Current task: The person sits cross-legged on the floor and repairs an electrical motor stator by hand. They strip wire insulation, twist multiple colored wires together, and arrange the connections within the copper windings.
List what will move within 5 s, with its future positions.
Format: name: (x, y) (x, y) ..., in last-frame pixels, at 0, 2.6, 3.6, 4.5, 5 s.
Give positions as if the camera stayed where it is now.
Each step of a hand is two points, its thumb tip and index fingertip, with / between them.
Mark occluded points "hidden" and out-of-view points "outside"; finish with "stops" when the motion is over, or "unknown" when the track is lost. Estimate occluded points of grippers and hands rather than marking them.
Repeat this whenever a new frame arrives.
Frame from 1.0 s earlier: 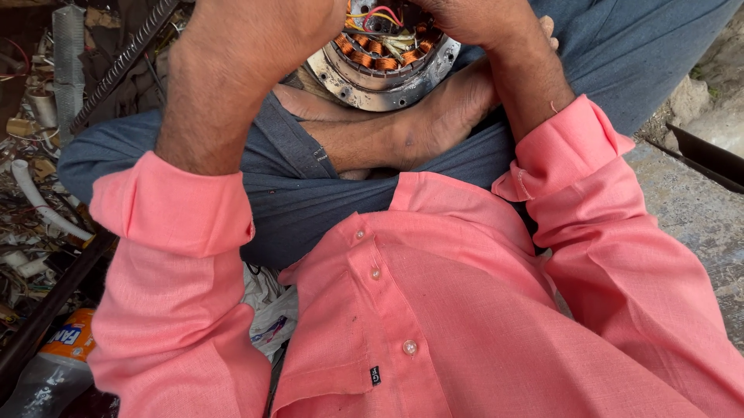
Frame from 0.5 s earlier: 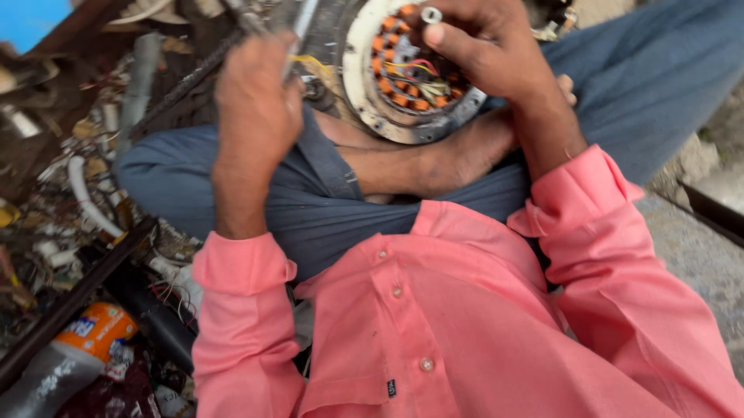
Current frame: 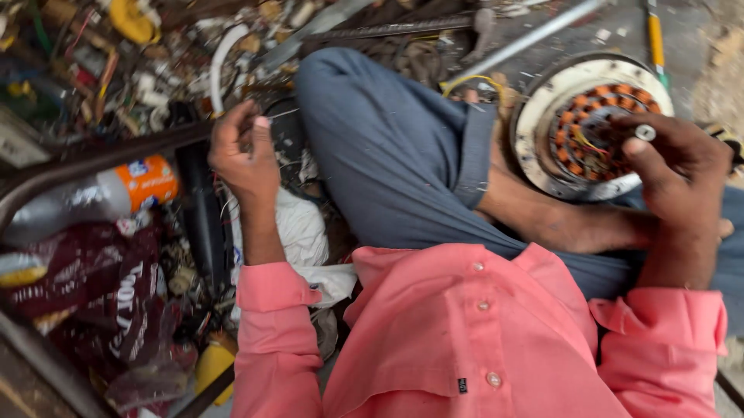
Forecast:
yellow wire sleeve: (479, 80) (479, 80) hidden hidden (556, 143)
left hand: (264, 123)/(254, 108) (176, 231)/(160, 243) (513, 81)/(512, 82) (517, 64)/(517, 69) (559, 128)/(566, 122)
right hand: (626, 139)/(625, 120) (704, 151)/(706, 140) (733, 187)/outside (658, 184)/(680, 173) (580, 177)/(629, 152)

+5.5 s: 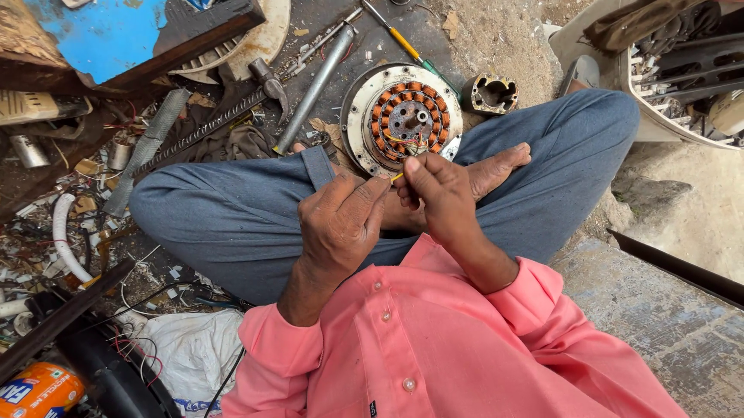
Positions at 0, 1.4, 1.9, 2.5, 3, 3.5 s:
motor stator with copper windings: (409, 122) (409, 122) (409, 122) (395, 135) stops
yellow wire sleeve: (396, 178) (409, 124) (414, 122) (411, 129) (413, 124) (414, 119)
left hand: (381, 189)/(379, 176) (402, 138)/(399, 128) (407, 139)/(408, 125) (404, 144)/(409, 128) (406, 128)/(413, 117) (397, 128)/(409, 112)
right hand: (415, 160)/(409, 173) (445, 137)/(446, 138) (441, 134)/(440, 133) (425, 132)/(418, 106) (425, 123)/(420, 99) (404, 131)/(398, 114)

